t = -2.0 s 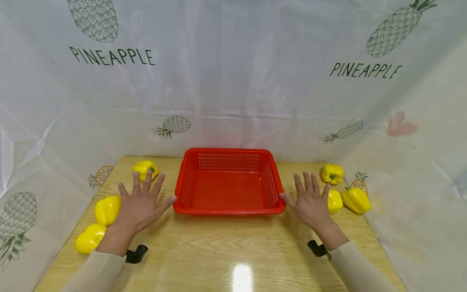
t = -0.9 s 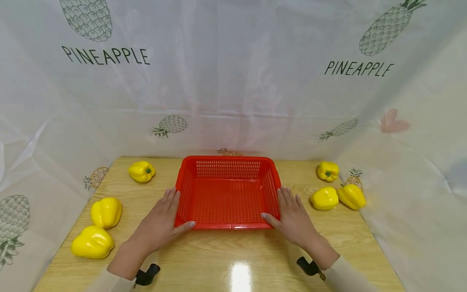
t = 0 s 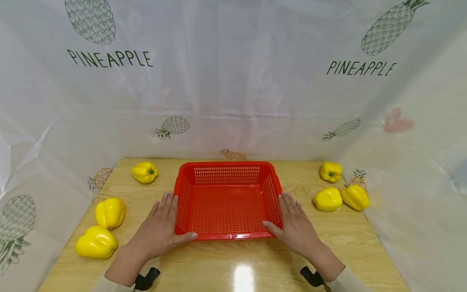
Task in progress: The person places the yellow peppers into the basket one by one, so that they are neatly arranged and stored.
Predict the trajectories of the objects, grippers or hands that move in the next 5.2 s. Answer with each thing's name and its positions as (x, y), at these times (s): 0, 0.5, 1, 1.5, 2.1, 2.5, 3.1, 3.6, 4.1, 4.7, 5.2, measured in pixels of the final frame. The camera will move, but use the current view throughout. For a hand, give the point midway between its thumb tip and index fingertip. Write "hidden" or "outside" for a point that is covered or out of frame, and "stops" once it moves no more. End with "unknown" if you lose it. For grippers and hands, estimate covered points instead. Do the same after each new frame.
yellow bell pepper: (328, 200) (328, 200) (327, 197) (327, 197) (322, 194) (320, 194) (319, 193) (318, 193) (315, 187) (306, 181) (288, 173)
right hand: (274, 211) (283, 202) (330, 202) (330, 204) (327, 198) (326, 197) (324, 196) (325, 195) (321, 190) (312, 183) (294, 173)

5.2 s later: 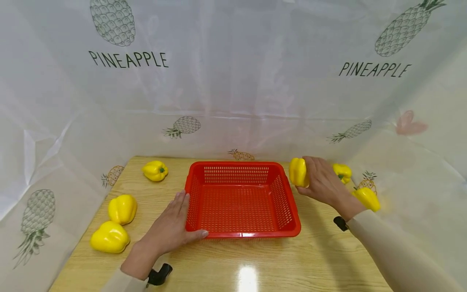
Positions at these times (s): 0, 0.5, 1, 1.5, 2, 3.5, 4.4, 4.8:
yellow bell pepper: (299, 173) (267, 164) (235, 172) (219, 182) (211, 188) stops
right hand: (304, 174) (269, 166) (235, 172) (219, 185) (210, 190) (207, 190) (215, 186) (236, 178)

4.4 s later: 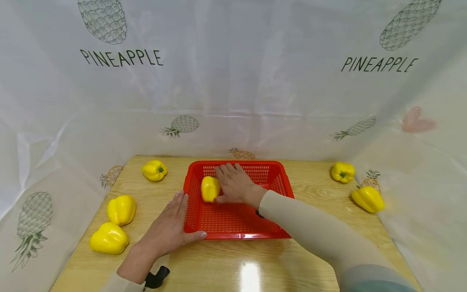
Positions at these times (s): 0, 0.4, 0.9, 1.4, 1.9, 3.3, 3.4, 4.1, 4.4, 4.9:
yellow bell pepper: (369, 199) (369, 199) (369, 199) (369, 199) (369, 199) (345, 193) (341, 193) (321, 188) (317, 186) (310, 181)
right hand: (214, 186) (235, 178) (287, 171) (342, 187) (375, 196) (350, 197) (346, 197) (327, 192) (321, 189) (315, 184)

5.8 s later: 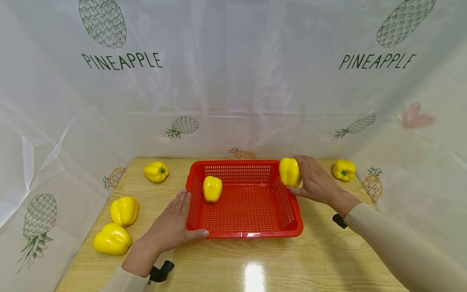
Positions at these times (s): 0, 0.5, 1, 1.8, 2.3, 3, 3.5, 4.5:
yellow bell pepper: (289, 171) (267, 169) (243, 173) (235, 188) stops
right hand: (293, 174) (270, 171) (243, 175) (235, 190) (233, 189) (233, 190) (232, 186) (263, 165)

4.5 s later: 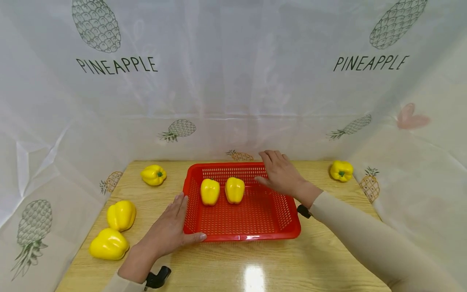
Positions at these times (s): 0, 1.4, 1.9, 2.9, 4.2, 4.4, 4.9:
yellow bell pepper: (341, 170) (339, 167) (340, 168) (336, 172) (327, 185) stops
right hand: (260, 167) (339, 166) (343, 170) (341, 175) (330, 188) (327, 190) (331, 182)

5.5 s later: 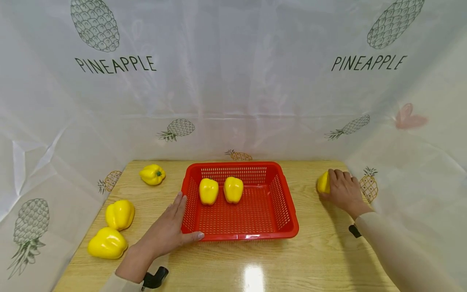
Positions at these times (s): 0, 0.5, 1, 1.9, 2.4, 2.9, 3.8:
yellow bell pepper: (325, 183) (323, 184) (322, 185) (312, 180) (300, 173) (282, 170) (263, 181)
right hand: (330, 184) (328, 186) (328, 187) (318, 182) (305, 175) (287, 173) (265, 183)

